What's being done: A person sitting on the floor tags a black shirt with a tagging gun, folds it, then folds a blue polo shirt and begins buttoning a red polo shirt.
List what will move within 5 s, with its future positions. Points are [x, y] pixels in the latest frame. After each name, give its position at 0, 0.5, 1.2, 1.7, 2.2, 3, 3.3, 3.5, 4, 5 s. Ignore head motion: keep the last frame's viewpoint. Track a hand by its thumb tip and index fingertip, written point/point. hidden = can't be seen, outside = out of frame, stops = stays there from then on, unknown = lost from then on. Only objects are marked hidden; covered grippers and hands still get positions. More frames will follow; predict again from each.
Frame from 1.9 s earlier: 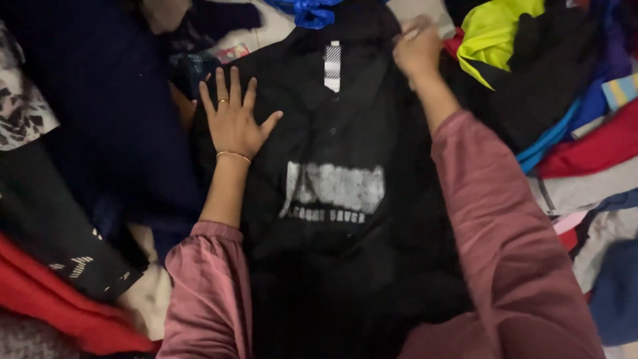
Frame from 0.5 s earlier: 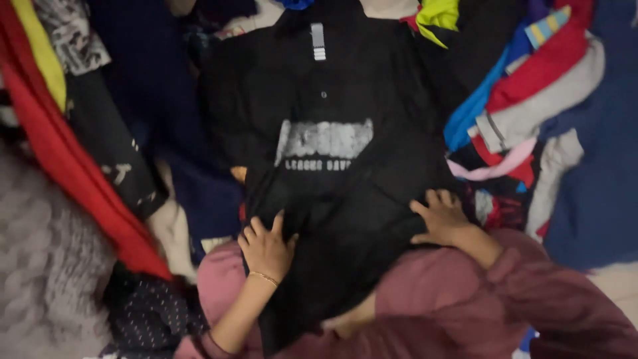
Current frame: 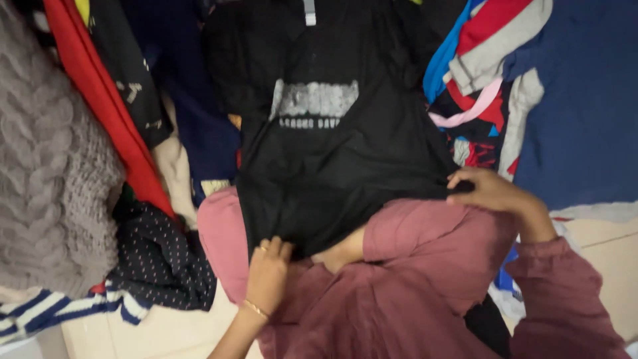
black shirt with white print: [319, 130] [321, 132] [329, 133] [327, 145] [325, 158] [331, 142] [334, 134] [336, 136] [336, 136] [340, 128]
left hand: [290, 256]/[292, 243] [285, 256]/[271, 247] [178, 310]/[199, 282] [253, 202]/[234, 191] [249, 128]/[244, 116] [272, 70]/[250, 43] [277, 53]/[244, 31] [266, 38]/[241, 16] [293, 199]/[290, 145] [278, 153]/[253, 134]
right hand: [454, 197]/[451, 186] [478, 179]/[484, 156] [572, 201]/[560, 181] [476, 222]/[499, 219] [387, 109]/[381, 104] [399, 69]/[401, 39] [397, 52]/[400, 26] [402, 56]/[393, 22] [391, 130]/[399, 122] [409, 155]/[425, 132]

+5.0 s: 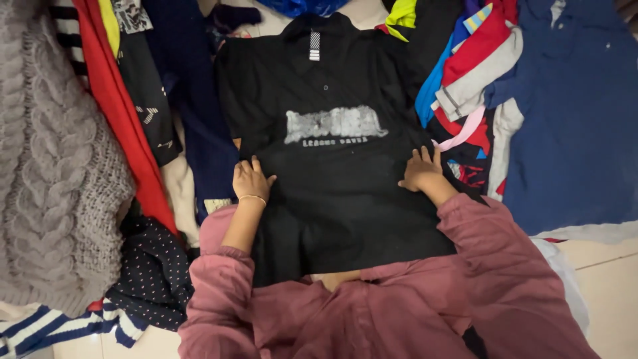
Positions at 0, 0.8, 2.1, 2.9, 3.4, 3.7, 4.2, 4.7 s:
black shirt with white print: [334, 155] [335, 145] [321, 120] [360, 136] stops
blue polo shirt: [578, 115] [578, 115] [578, 115] [578, 115] [578, 115] [606, 118] [615, 135] outside
left hand: [276, 177]/[253, 158] [302, 164]/[279, 139] [293, 146]/[267, 146] [276, 188]/[257, 160] [254, 174]/[246, 175] [252, 171]/[248, 167] [308, 159]/[311, 150] [465, 141]/[468, 145]
right hand: [399, 181]/[414, 160] [356, 60]/[364, 62] [329, 62]/[328, 46] [434, 202]/[441, 195] [518, 156]/[536, 141] [523, 139]/[544, 126] [552, 137]/[550, 137] [537, 152]/[530, 154]

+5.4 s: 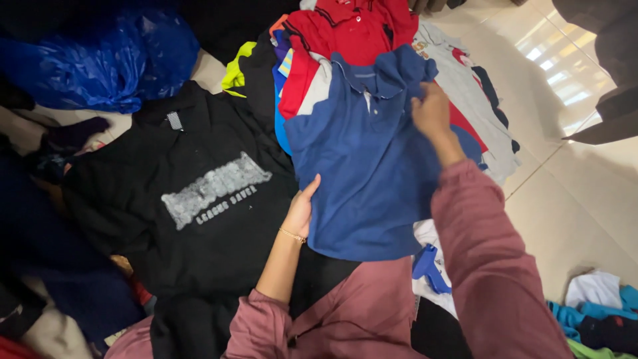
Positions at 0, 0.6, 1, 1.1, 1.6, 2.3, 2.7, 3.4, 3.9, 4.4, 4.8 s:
blue polo shirt: [371, 160] [390, 132] [350, 170] [357, 205] [371, 226] [353, 231] [347, 254] [348, 251] [351, 241] [352, 237] [349, 233]
left hand: [322, 174]/[325, 174] [298, 115]/[302, 107] [256, 182]/[264, 159] [264, 196]/[271, 189] [287, 223]/[277, 224] [243, 232]/[258, 232] [244, 332]/[244, 311] [341, 292]/[344, 289] [337, 286]/[342, 273] [340, 273]/[333, 266] [349, 264]/[342, 262]
right hand: [411, 100]/[420, 89] [499, 47]/[492, 47] [551, 183]/[552, 169] [476, 191]/[480, 183] [403, 185]/[411, 180] [400, 170]/[406, 164] [465, 234]/[468, 224] [414, 284]/[418, 278] [395, 284]/[407, 276] [388, 265]/[390, 257] [374, 249]/[375, 252]

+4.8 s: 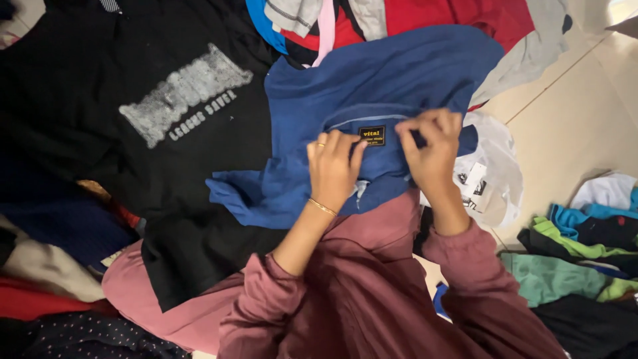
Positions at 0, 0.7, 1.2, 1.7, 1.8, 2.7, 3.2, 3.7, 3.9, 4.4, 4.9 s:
blue polo shirt: [369, 108] [361, 111] [360, 111] [361, 112] [363, 112] [360, 113] [363, 110] [360, 113] [355, 114] [366, 112] [369, 113]
left hand: [368, 143]/[360, 142] [365, 157]/[359, 144] [334, 165]/[315, 145] [312, 138]/[314, 137] [314, 140]/[320, 142] [314, 151]/[320, 144] [324, 169]/[329, 169] [335, 185]/[331, 189] [339, 175]/[333, 174] [334, 142]/[331, 138] [342, 139]/[322, 133]
right hand: [397, 127]/[400, 129] [381, 148]/[376, 134] [382, 146]/[374, 139] [380, 150]/[369, 150] [364, 160]/[355, 158] [343, 188]/[346, 157] [381, 152]/[400, 114] [402, 150]/[418, 157] [403, 141]/[439, 129] [445, 135]/[446, 139] [448, 136]/[440, 133]

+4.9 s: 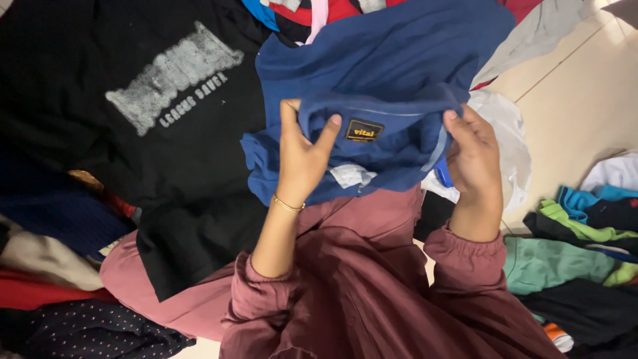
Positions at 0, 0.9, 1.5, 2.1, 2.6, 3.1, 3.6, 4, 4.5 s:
blue polo shirt: [367, 86] [365, 99] [368, 96] [371, 93] [368, 93] [366, 94] [366, 95] [368, 94] [371, 91]
left hand: [339, 115]/[317, 109] [383, 167]/[392, 157] [378, 155]/[389, 139] [376, 157]/[396, 129] [402, 164]/[401, 131] [393, 164]/[390, 160] [396, 171]/[394, 159] [361, 163]/[353, 146] [341, 153]/[326, 145]
right hand: [451, 111]/[442, 108] [429, 178]/[436, 159] [450, 154]/[452, 162] [448, 157]/[476, 155] [427, 139]/[464, 145] [415, 147]/[453, 154] [411, 148]/[449, 156] [440, 143]/[471, 143] [457, 129]/[483, 128]

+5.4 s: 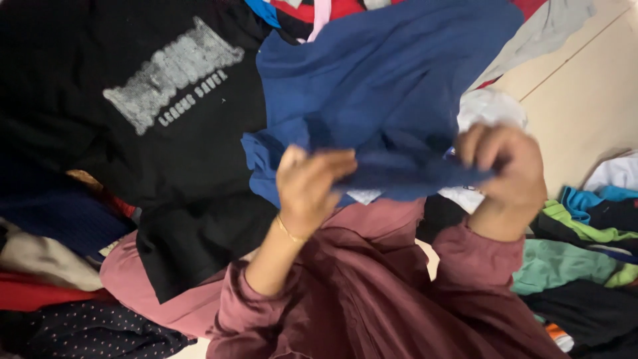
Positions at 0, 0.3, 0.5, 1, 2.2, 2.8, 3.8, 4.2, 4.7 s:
blue polo shirt: [369, 95] [370, 118] [370, 120] [373, 98] [376, 89] [363, 86] [357, 87] stops
black and white striped hang tag: hidden hidden hidden hidden hidden [392, 163] [374, 171] [372, 170] [362, 169]
left hand: [331, 182]/[337, 172] [346, 210]/[360, 209] [351, 214]/[362, 214] [355, 164]/[352, 154] [356, 147]/[350, 142] [350, 146]/[342, 140] [356, 160]/[347, 166] [355, 160]/[344, 170] [348, 153]/[333, 171]
right hand: [476, 181]/[489, 169] [472, 220]/[496, 238] [470, 231]/[499, 241] [476, 149]/[507, 132] [502, 153]/[512, 158] [375, 162]/[364, 140] [371, 164]/[373, 144] [369, 164]/[373, 145] [431, 129]/[430, 133]

